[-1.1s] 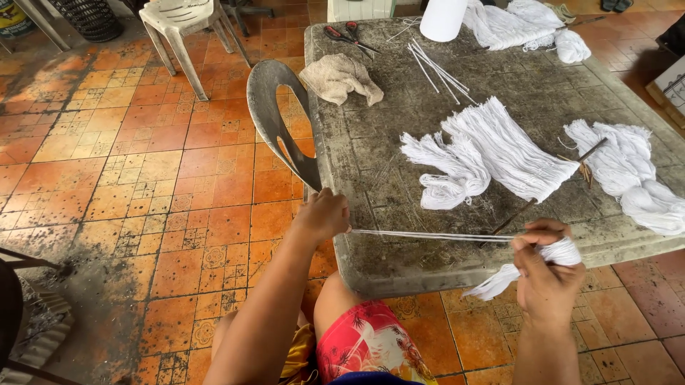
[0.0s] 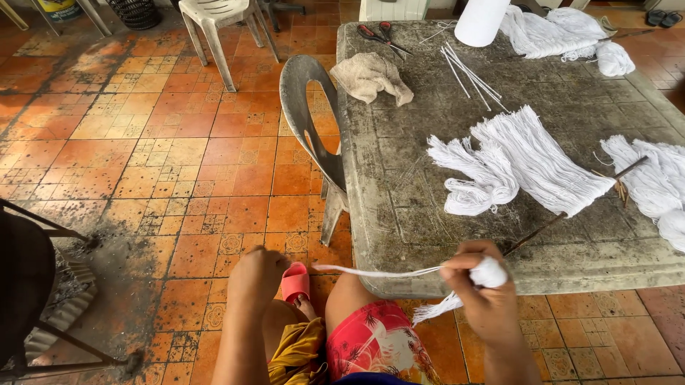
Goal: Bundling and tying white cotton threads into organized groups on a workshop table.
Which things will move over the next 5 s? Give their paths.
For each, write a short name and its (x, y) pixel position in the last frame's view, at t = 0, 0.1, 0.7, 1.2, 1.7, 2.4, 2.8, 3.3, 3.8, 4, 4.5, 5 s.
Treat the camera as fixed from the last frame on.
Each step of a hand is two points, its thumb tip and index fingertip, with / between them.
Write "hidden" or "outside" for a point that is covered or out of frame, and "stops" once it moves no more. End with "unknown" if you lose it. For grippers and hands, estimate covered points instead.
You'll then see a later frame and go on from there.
small bundle of white cotton threads: (485, 274) (443, 279) (437, 278) (400, 291) (430, 278) (437, 275) (424, 286) (621, 261) (500, 216) (494, 215) stops
left hand: (298, 263)/(292, 275) (310, 263)/(307, 269) (390, 280)/(391, 276) (400, 296)/(403, 293) (381, 275)/(380, 267) (388, 274)/(385, 279) (400, 276)/(401, 278) (426, 216)/(427, 218) (448, 186)/(445, 190) (452, 191)/(447, 192) (455, 192)/(451, 196) (433, 199)/(433, 203)
right hand: (443, 277)/(445, 272) (410, 285)/(412, 284) (398, 278)/(398, 279) (386, 293)/(388, 288) (399, 277)/(395, 278) (406, 274)/(400, 274) (415, 309)/(410, 314) (612, 242)/(654, 206) (477, 208)/(490, 183) (470, 213)/(487, 184) (467, 214)/(483, 185) (464, 214)/(479, 188)

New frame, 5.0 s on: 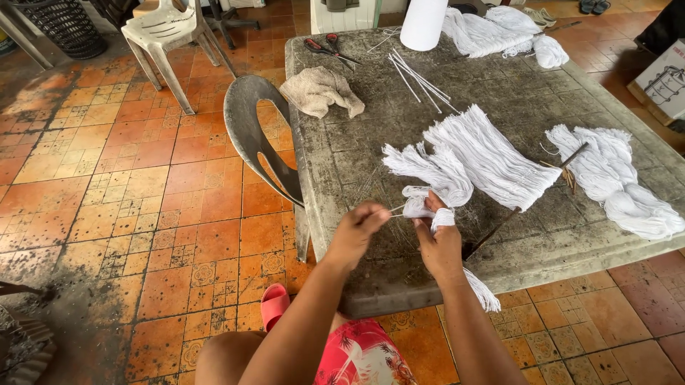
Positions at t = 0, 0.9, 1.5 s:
small bundle of white cotton threads: (443, 219) (370, 269) (407, 273)
left hand: (385, 213)/(385, 216) (334, 277)/(332, 274) (355, 264)/(356, 265)
right hand: (419, 222)/(431, 195) (340, 284)/(340, 275) (409, 250)/(403, 256)

